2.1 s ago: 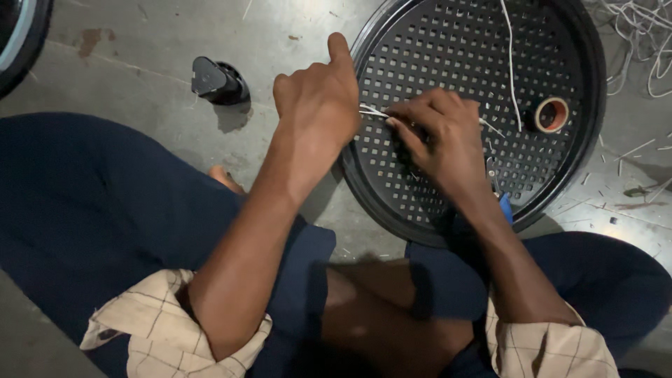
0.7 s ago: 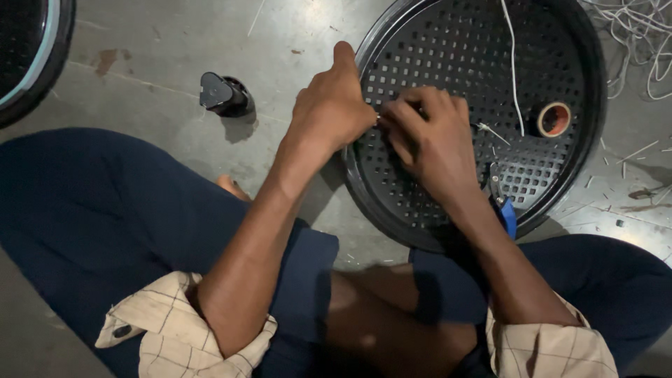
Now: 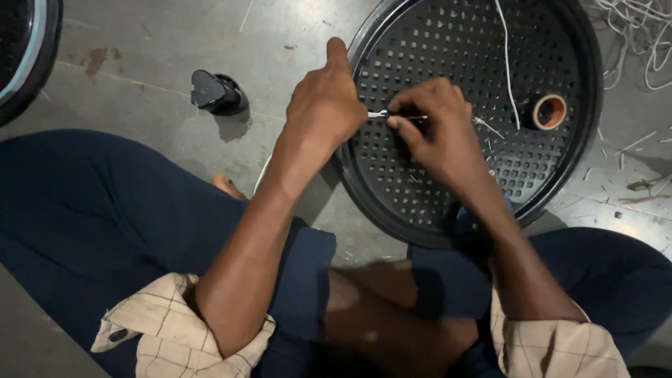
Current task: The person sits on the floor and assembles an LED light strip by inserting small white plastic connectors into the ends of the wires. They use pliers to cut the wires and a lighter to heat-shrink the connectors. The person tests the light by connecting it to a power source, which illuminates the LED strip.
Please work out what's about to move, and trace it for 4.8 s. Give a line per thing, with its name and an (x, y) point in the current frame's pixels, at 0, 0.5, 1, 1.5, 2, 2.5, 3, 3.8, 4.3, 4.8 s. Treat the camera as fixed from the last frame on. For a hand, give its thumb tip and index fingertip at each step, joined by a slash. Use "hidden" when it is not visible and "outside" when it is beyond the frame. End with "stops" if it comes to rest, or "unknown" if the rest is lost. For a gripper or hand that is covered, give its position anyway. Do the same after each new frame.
knotted white wire: (382, 113) (383, 112) (382, 113) (385, 110) (384, 110) (378, 109) (383, 103) (399, 103) (386, 104) (381, 126)
blue-handled cutting pliers: (498, 202) (498, 202) (498, 202) (498, 202) (498, 202) (498, 202) (491, 183) (498, 160) (524, 165) (524, 165)
left hand: (350, 108)/(334, 61) (349, 106)/(335, 63) (351, 107)/(336, 62) (376, 105)/(339, 64) (375, 104)/(339, 62) (361, 85)/(319, 55) (298, 121)/(294, 111) (348, 94)/(330, 76) (373, 95)/(341, 59) (358, 100)/(339, 73)
right hand: (394, 123)/(397, 107) (408, 126)/(405, 110) (396, 120)/(398, 107) (393, 122)/(395, 111) (393, 119)/(394, 108) (409, 122)/(410, 101) (471, 175)/(507, 164) (482, 169)/(488, 153) (561, 134)/(568, 131) (588, 16)/(592, 10)

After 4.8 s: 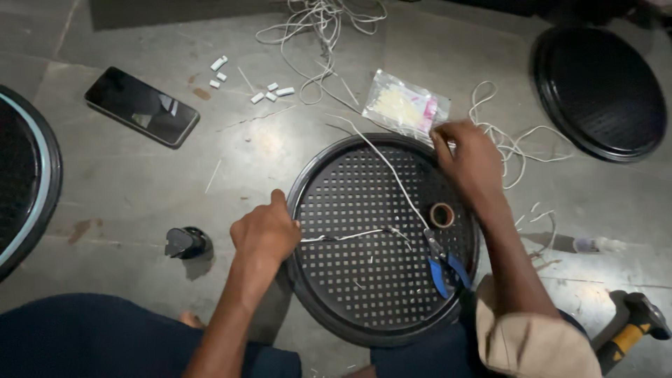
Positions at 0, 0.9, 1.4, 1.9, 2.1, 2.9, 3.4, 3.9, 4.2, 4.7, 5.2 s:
knotted white wire: (322, 238) (312, 234) (295, 227) (292, 231) (292, 228) (322, 239) stops
clear bag of cable ties: (405, 106) (496, 143) (540, 161) (501, 166) (492, 180) stops
white cable tie: hidden hidden hidden hidden (544, 187) (346, 196) (336, 230) (342, 268) (344, 270) (341, 266) (334, 271)
left hand: (295, 224)/(276, 207) (293, 218)/(271, 220) (275, 214)/(253, 208) (269, 216)/(250, 210) (269, 212)/(250, 206) (346, 202)/(345, 200) (324, 231)/(326, 225) (297, 212)/(270, 196) (299, 205)/(270, 197) (302, 204)/(279, 211) (312, 214)/(275, 193)

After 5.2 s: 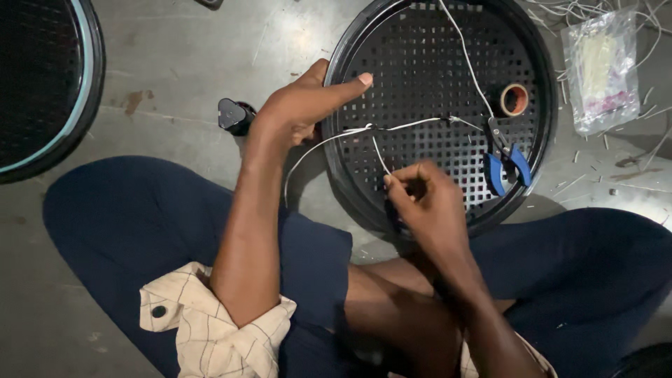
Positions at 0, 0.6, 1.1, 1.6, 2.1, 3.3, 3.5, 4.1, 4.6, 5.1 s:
white cable tie: (381, 156) (382, 161) (386, 161) (396, 161) (398, 157) (393, 154) (390, 154) (389, 154) (380, 138) (372, 126)
left hand: (363, 86)/(320, 67) (373, 84)/(354, 74) (367, 86)/(350, 85) (370, 87)/(345, 85) (368, 88)/(345, 86) (369, 87)/(348, 88) (372, 86)/(353, 87) (374, 87)/(362, 88) (364, 81)/(338, 81) (358, 95)/(360, 80)
right hand: (390, 183)/(394, 181) (388, 189)/(395, 190) (398, 194)/(405, 193) (409, 190)/(418, 194) (411, 183)/(420, 189) (405, 183)/(413, 186) (400, 181)/(408, 185) (396, 184)/(403, 187) (382, 164)/(392, 167) (377, 145)/(383, 145)

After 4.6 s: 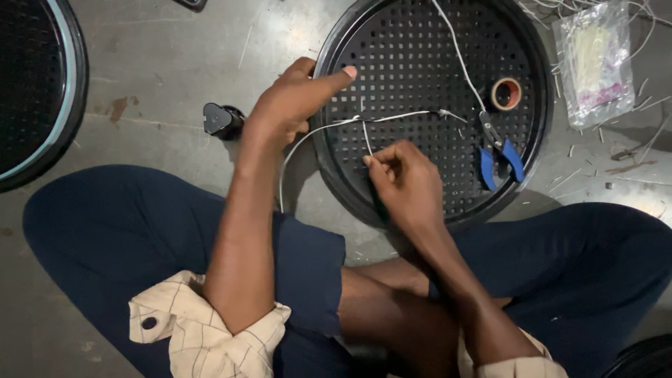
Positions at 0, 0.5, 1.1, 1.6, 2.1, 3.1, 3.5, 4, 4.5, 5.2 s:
white cable tie: (366, 134) (358, 122) (366, 124) (369, 122) (369, 121) (367, 119) (366, 120) (359, 126) (353, 130) (354, 117)
left hand: (348, 77)/(323, 76) (343, 91)/(344, 75) (356, 104)/(360, 103) (351, 107)/(362, 107) (353, 109)/(363, 108) (366, 120)/(361, 105) (365, 117)/(360, 109) (347, 114)/(350, 109) (349, 111)/(351, 103) (351, 107)/(342, 103)
right hand: (370, 161)/(379, 164) (364, 142)/(371, 141) (375, 126)/(376, 123) (376, 128)/(378, 123) (377, 123)/(379, 121) (373, 119)/(375, 119) (369, 123)/(376, 121) (387, 127)/(390, 115) (359, 131)/(356, 116) (360, 126)/(362, 116)

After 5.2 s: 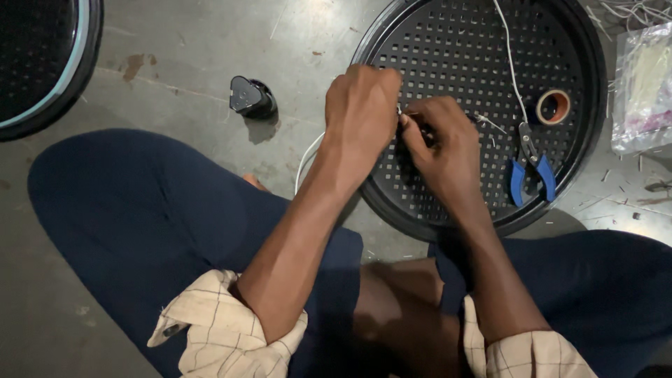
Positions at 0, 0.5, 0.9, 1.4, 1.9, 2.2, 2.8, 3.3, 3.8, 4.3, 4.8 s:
knotted white wire: (400, 112) (399, 109) (401, 107) (385, 107) (386, 107) (374, 109) (375, 107) (375, 113) (378, 112) (388, 112) (385, 114)
white cable tie: (400, 111) (399, 110) (400, 108) (400, 125) stops
left hand: (394, 100)/(386, 94) (386, 92)/(382, 91) (381, 83)/(381, 88) (354, 98)/(360, 89) (352, 102)/(359, 89) (350, 104)/(358, 91) (361, 108)/(369, 88) (362, 109)/(366, 94) (364, 107)/(369, 94) (360, 103)/(363, 91) (362, 110)/(362, 100)
right hand: (406, 121)/(409, 111) (407, 116)/(410, 108) (411, 105)/(414, 99) (464, 86)/(466, 89) (389, 134)/(397, 102) (384, 123)/(382, 104) (381, 112)/(388, 101) (383, 123)/(386, 107) (388, 120)/(389, 105) (472, 101)/(476, 92) (587, 117)/(593, 113)

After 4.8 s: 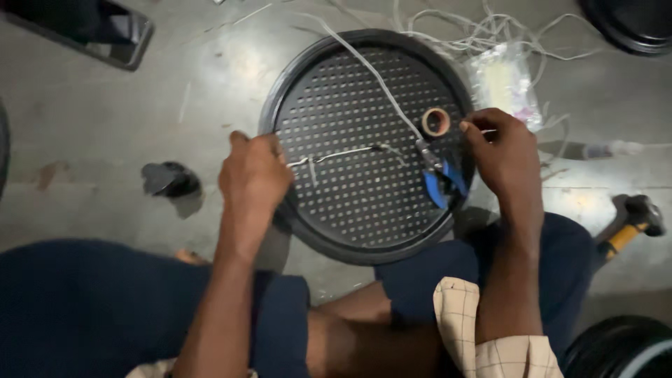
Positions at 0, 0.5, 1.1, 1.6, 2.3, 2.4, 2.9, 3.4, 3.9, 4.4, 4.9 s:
round black perforated tray: (369, 146) (369, 146) (369, 146) (369, 146) (369, 146) (369, 146) (369, 146) (369, 146) (369, 146) (369, 132) (369, 130)
knotted white wire: (307, 160) (304, 160) (302, 161) (302, 163) (305, 166) (306, 166) (306, 160) (310, 153) (310, 151) (310, 146) (311, 145)
clear bag of cable ties: (504, 84) (504, 84) (504, 84) (500, 93) (495, 94) (492, 94) (500, 99) stops
white cable tie: hidden hidden hidden hidden hidden hidden (588, 53) (344, 158) (311, 172) (308, 172) (303, 173)
left hand: (279, 163)/(278, 154) (283, 166)/(279, 160) (282, 169)/(278, 164) (281, 172)/(278, 165) (282, 170)/(281, 159) (282, 170)/(281, 157) (285, 163)/(281, 152) (269, 149)/(250, 124) (269, 146)/(260, 132) (275, 149)/(260, 125) (272, 151)/(259, 124)
right hand: (467, 126)/(473, 121) (558, 164)/(560, 160) (532, 162)/(532, 164) (516, 104)/(518, 97) (506, 100)/(510, 94) (506, 101)/(509, 95) (567, 77)/(567, 73) (355, 160)/(360, 155) (318, 181)/(324, 178) (314, 180)/(321, 179) (312, 183)/(316, 181)

